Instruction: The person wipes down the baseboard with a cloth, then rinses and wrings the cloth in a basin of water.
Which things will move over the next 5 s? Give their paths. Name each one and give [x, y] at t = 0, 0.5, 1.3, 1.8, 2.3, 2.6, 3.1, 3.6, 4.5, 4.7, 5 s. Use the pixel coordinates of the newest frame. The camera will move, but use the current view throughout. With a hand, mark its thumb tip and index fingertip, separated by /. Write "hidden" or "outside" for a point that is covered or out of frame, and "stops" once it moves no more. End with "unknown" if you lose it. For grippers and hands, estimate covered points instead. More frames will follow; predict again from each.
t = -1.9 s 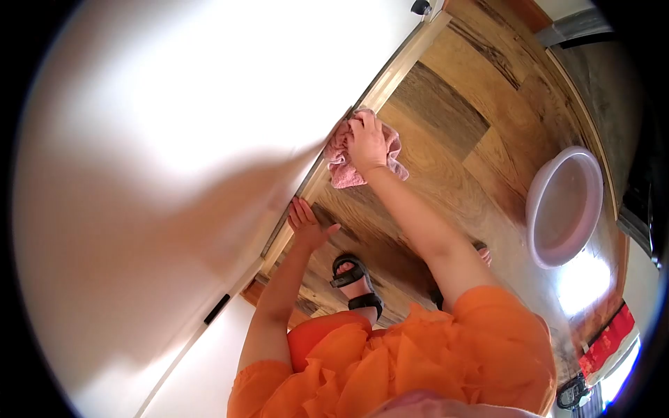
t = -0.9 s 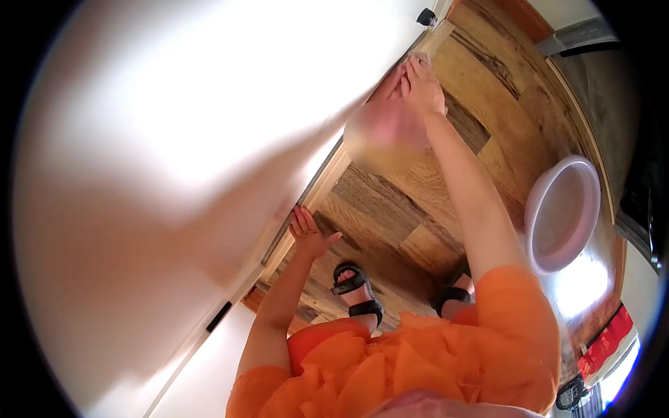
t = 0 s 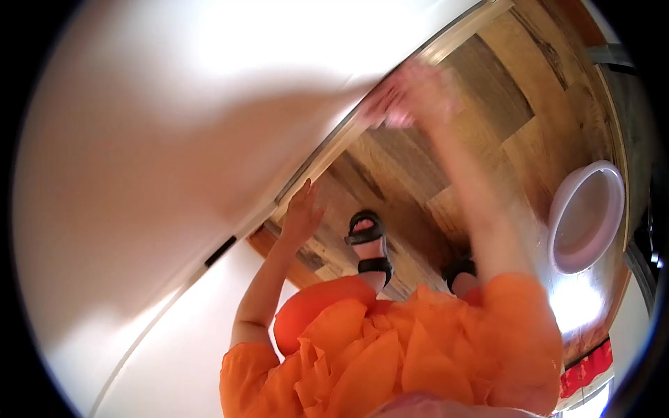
pink cloth: [403, 96] [364, 146] [355, 159] [365, 147] [445, 76] [396, 127] [432, 91] [422, 100] [451, 74] [488, 44] [489, 48]
left hand: [323, 204]/[316, 180] [337, 184]/[332, 164] [338, 172]/[334, 152] [355, 159]/[349, 133] [440, 72]/[440, 46] [386, 133]/[384, 102] [424, 92]/[424, 63] [408, 101]/[406, 75] [443, 80]/[440, 51] [479, 43]/[475, 15] [482, 47]/[481, 20]
right hand: [410, 93]/[403, 76] [343, 169]/[337, 147] [345, 166]/[337, 146] [361, 156]/[354, 130] [448, 66]/[437, 47] [394, 128]/[389, 92] [432, 83]/[425, 60] [417, 95]/[408, 77] [443, 66]/[438, 43] [484, 29]/[478, 11] [486, 32]/[484, 16]

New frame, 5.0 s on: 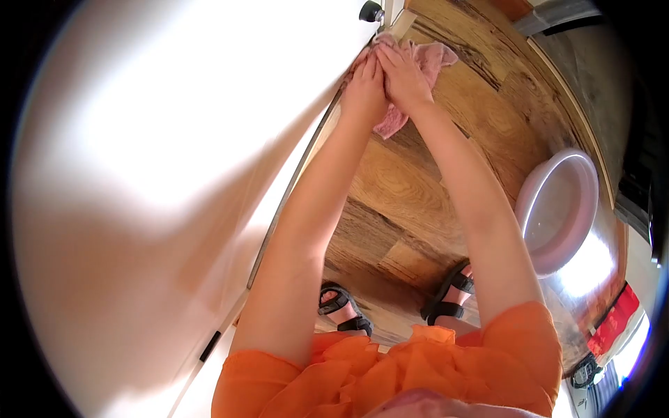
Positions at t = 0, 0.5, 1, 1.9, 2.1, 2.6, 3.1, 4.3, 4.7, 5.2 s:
pink cloth: [397, 84] [387, 89] [379, 112] [303, 225] [288, 263] [302, 234] [280, 268] [294, 246] stops
left hand: [388, 87]/[379, 55] [369, 145]/[361, 114] [363, 149]/[338, 115] [298, 255]/[277, 235] [283, 286]/[262, 271] [296, 257]/[276, 242] [288, 272]/[274, 266] [298, 255]/[292, 239] [293, 263]/[281, 248] [305, 253]/[279, 236]
right hand: [390, 66]/[384, 47] [391, 41]/[399, 19] [346, 120]/[346, 95] [300, 226]/[288, 209] [288, 283]/[277, 271] [373, 207]/[350, 198] [396, 249]/[379, 241] [451, 272]/[443, 258] [455, 260]/[447, 245] [460, 271]/[451, 256]

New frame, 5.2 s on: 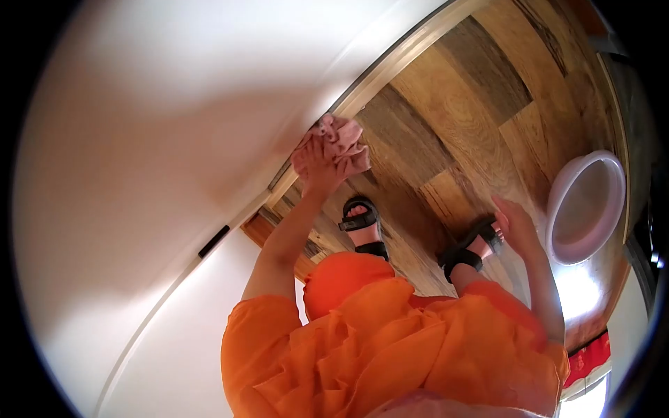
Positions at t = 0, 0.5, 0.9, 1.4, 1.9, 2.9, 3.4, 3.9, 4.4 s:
pink cloth: [334, 148] [475, 82] [535, 205] [601, 237] [585, 201] [593, 229] [577, 201] [605, 226] [581, 210]
left hand: [346, 160]/[324, 135] [497, 108]/[496, 88] [564, 201]/[571, 183] [604, 230]/[610, 215] [572, 242]/[575, 229] [605, 211]/[603, 208] [570, 199]/[570, 194] [624, 249]/[625, 237] [584, 227]/[584, 204]
right hand: [500, 216]/[496, 199] [510, 218]/[518, 192] [552, 215]/[563, 190] [599, 251]/[608, 237] [578, 220]/[576, 216] [604, 227]/[602, 218] [565, 217]/[581, 199] [589, 222]/[596, 211] [582, 214]/[583, 204]

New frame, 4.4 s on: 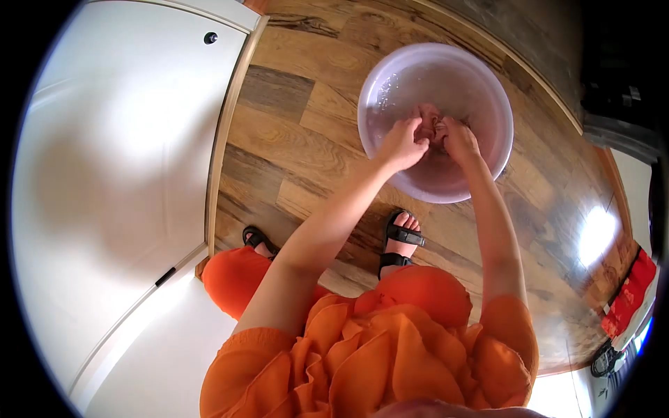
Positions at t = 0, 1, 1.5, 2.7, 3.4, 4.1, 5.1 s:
pink cloth: [430, 127] [463, 140] [454, 141] [469, 139] [445, 128] [459, 124] [456, 112]
left hand: [426, 138]/[416, 118] [471, 119]/[468, 118] [457, 150]/[444, 124] [478, 140]/[484, 144] [458, 140]/[439, 126] [475, 149]/[460, 127] [441, 125]/[437, 96]
right hand: [447, 132]/[444, 122] [484, 111]/[463, 96] [449, 116]/[450, 107] [478, 113]/[465, 90] [444, 92]/[443, 88] [451, 86]/[448, 86] [473, 109]/[456, 102]

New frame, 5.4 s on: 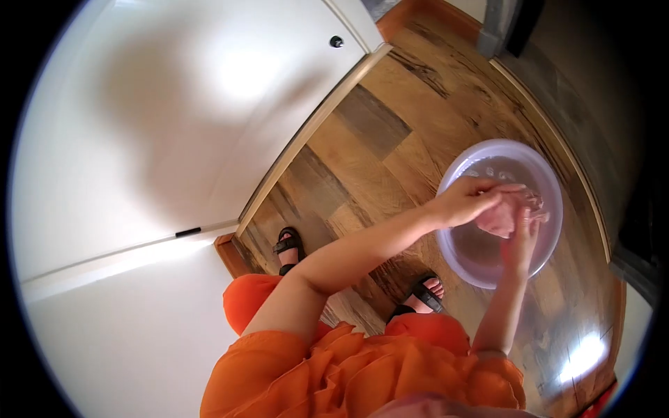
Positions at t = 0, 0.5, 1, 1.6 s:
pink cloth: [507, 212] [341, 196] [298, 182] [249, 239]
left hand: [499, 200]/[508, 191] [339, 201]/[332, 181] [299, 219]/[307, 201] [257, 240]/[245, 230]
right hand: [521, 206]/[525, 192] [355, 181]/[353, 162] [280, 152]/[293, 149] [265, 233]/[262, 215]

